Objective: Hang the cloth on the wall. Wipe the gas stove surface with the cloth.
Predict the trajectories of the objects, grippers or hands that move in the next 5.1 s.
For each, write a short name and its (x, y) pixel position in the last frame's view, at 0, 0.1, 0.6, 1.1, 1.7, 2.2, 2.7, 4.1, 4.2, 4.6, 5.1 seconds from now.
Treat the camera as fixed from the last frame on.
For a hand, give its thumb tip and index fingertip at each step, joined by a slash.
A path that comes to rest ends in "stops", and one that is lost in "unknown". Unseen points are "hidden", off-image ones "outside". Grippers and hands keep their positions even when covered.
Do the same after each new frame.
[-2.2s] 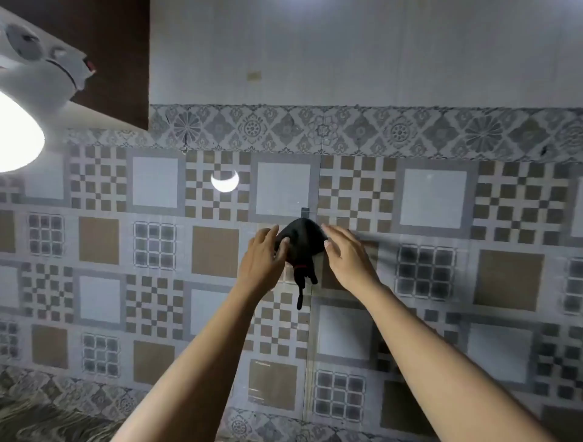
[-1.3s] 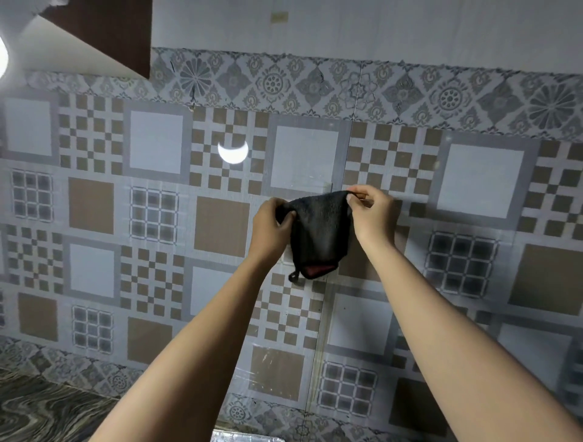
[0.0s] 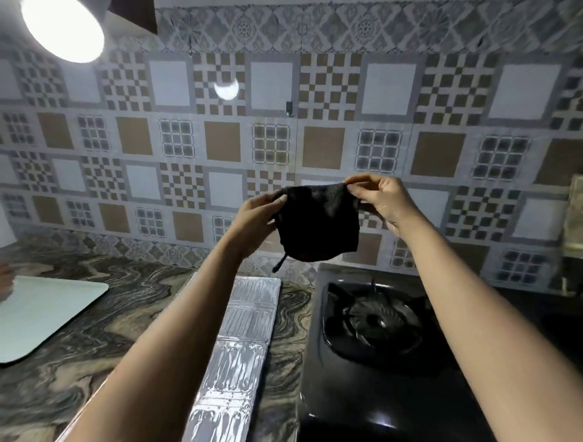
black cloth with red trim: (318, 221) (331, 224) (389, 233) (363, 250) (330, 238) (350, 248) (366, 253) (326, 267) (326, 267) (355, 274) (398, 281)
left hand: (286, 201)/(293, 197) (298, 197)/(305, 193) (378, 216)/(377, 195) (361, 230)/(378, 208) (314, 227)/(315, 202) (329, 229)/(330, 218) (349, 230)/(353, 221) (316, 286)/(316, 282) (317, 284)/(316, 280) (327, 273)/(320, 266) (356, 267)/(349, 266)
right hand: (344, 189)/(343, 186) (364, 181)/(364, 174) (398, 174)/(397, 168) (384, 192)/(379, 184) (342, 223)/(336, 208) (360, 233)/(353, 220) (375, 242)/(367, 231) (312, 267)/(309, 258) (314, 266)/(310, 257) (339, 268)/(337, 261) (386, 272)/(381, 266)

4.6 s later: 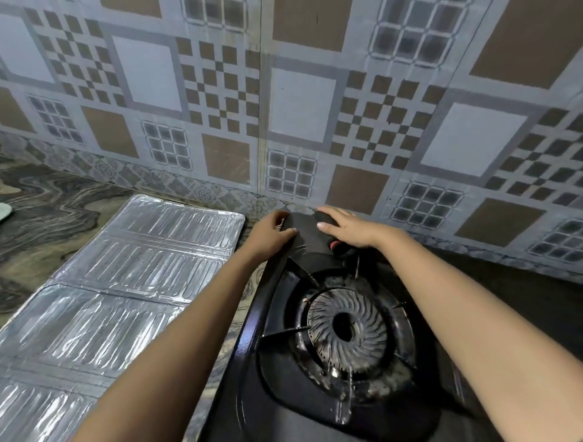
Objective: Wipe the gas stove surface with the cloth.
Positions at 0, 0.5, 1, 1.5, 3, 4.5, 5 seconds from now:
black cloth with red trim: (337, 233) (396, 250) (471, 276) (555, 293) (431, 268) (560, 302) (525, 333)
left hand: (296, 230)/(289, 215) (340, 225)/(332, 219) (409, 243)/(397, 243) (486, 263)/(470, 259) (355, 240)/(345, 222) (456, 292)/(450, 262) (447, 293)/(444, 265)
right hand: (315, 225)/(315, 210) (381, 238)/(378, 224) (458, 256)/(452, 240) (547, 271)/(544, 260) (413, 245)/(417, 228) (549, 284)/(570, 276) (508, 306)/(520, 289)

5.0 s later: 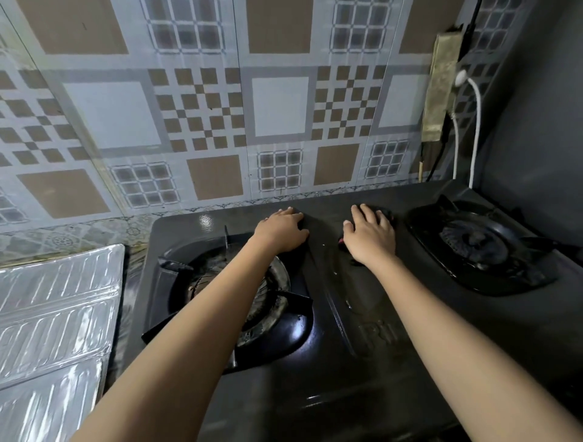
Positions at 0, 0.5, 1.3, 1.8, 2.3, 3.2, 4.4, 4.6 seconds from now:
black cloth with red trim: (366, 233) (343, 244) (385, 241) (394, 261) (360, 281) (377, 288) (392, 319) (379, 330)
left hand: (307, 229)/(302, 210) (303, 233)/(296, 213) (327, 235)/(314, 225) (329, 237)/(321, 227) (326, 238)/(324, 221) (323, 235)/(318, 231) (349, 265)/(350, 242) (346, 263)/(349, 242)
right hand: (349, 219)/(355, 204) (323, 235)/(315, 218) (373, 227)/(370, 210) (380, 243)/(384, 224) (340, 265)/(349, 241) (362, 279)/(349, 254) (369, 303)/(375, 273) (349, 320)/(350, 285)

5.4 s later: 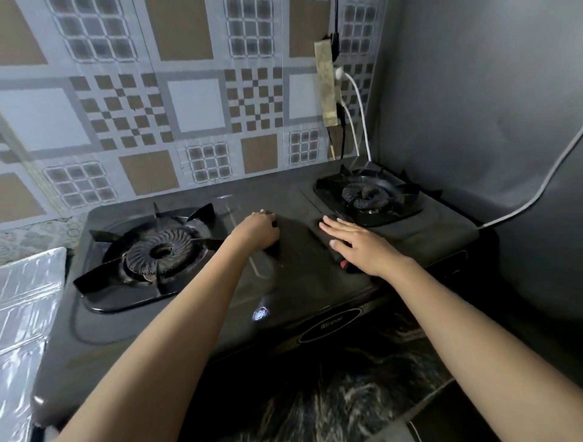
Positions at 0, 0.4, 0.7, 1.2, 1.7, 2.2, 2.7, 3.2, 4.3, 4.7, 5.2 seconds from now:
black cloth with red trim: (346, 243) (374, 246) (380, 247) (423, 237) (446, 226) (429, 240) (362, 261) (352, 258) (236, 305) (204, 327) (117, 351)
left hand: (275, 225)/(272, 215) (293, 233)/(289, 225) (298, 235)/(292, 226) (317, 233)/(309, 225) (333, 233)/(325, 223) (330, 253)/(311, 236) (322, 308)/(269, 252) (320, 310)/(256, 261) (185, 369)/(62, 343) (144, 386)/(25, 382) (85, 418)/(35, 382)
right hand: (329, 241)/(317, 223) (358, 242)/(351, 225) (362, 241)/(356, 225) (411, 230)/(402, 216) (440, 221)/(433, 210) (419, 233)/(422, 220) (339, 255)/(340, 233) (330, 260)/(330, 232) (215, 323)/(203, 285) (187, 344)/(164, 311) (89, 370)/(69, 336)

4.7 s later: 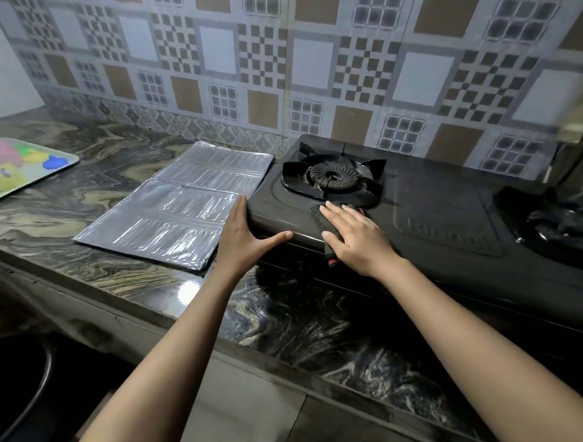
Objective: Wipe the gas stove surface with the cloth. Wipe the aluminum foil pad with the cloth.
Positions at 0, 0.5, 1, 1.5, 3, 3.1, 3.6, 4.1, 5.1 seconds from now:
black cloth with red trim: (339, 230) (286, 211) (264, 204) (251, 209) (417, 256) (408, 254) (253, 201) (213, 159) (249, 167)
left hand: (293, 234)/(247, 196) (258, 232)/(248, 200) (253, 243)/(248, 218) (254, 249)/(252, 226) (249, 247)/(247, 227) (249, 246)/(246, 226) (205, 218)/(209, 206) (146, 172)/(150, 173) (167, 172)/(166, 162)
right hand: (324, 231)/(321, 204) (272, 209)/(271, 188) (243, 200)/(253, 179) (236, 223)/(239, 199) (400, 240)/(413, 235) (393, 242)/(405, 238) (243, 187)/(253, 175) (213, 149)/(218, 142) (241, 162)/(253, 158)

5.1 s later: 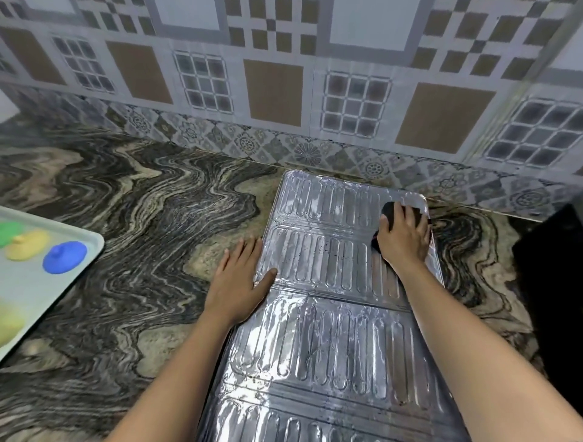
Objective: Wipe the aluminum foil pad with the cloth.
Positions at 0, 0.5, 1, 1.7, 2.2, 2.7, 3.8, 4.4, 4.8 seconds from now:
black cloth with red trim: (398, 224) (378, 205) (318, 193) (373, 217) (339, 230) (313, 241) (404, 271) (292, 238) (306, 257)
left hand: (274, 267)/(260, 234) (275, 265)/(260, 231) (275, 265)/(260, 231) (278, 267)/(264, 233) (276, 271)/(265, 235) (276, 268)/(263, 235) (275, 305)/(254, 263) (272, 301)/(252, 261) (273, 299)/(252, 261)
right hand: (385, 217)/(399, 204) (365, 200)/(379, 187) (303, 187)/(314, 173) (362, 212)/(364, 195) (323, 227)/(335, 208) (307, 249)/(291, 232) (381, 267)/(399, 247) (273, 241)/(275, 217) (305, 268)/(285, 250)

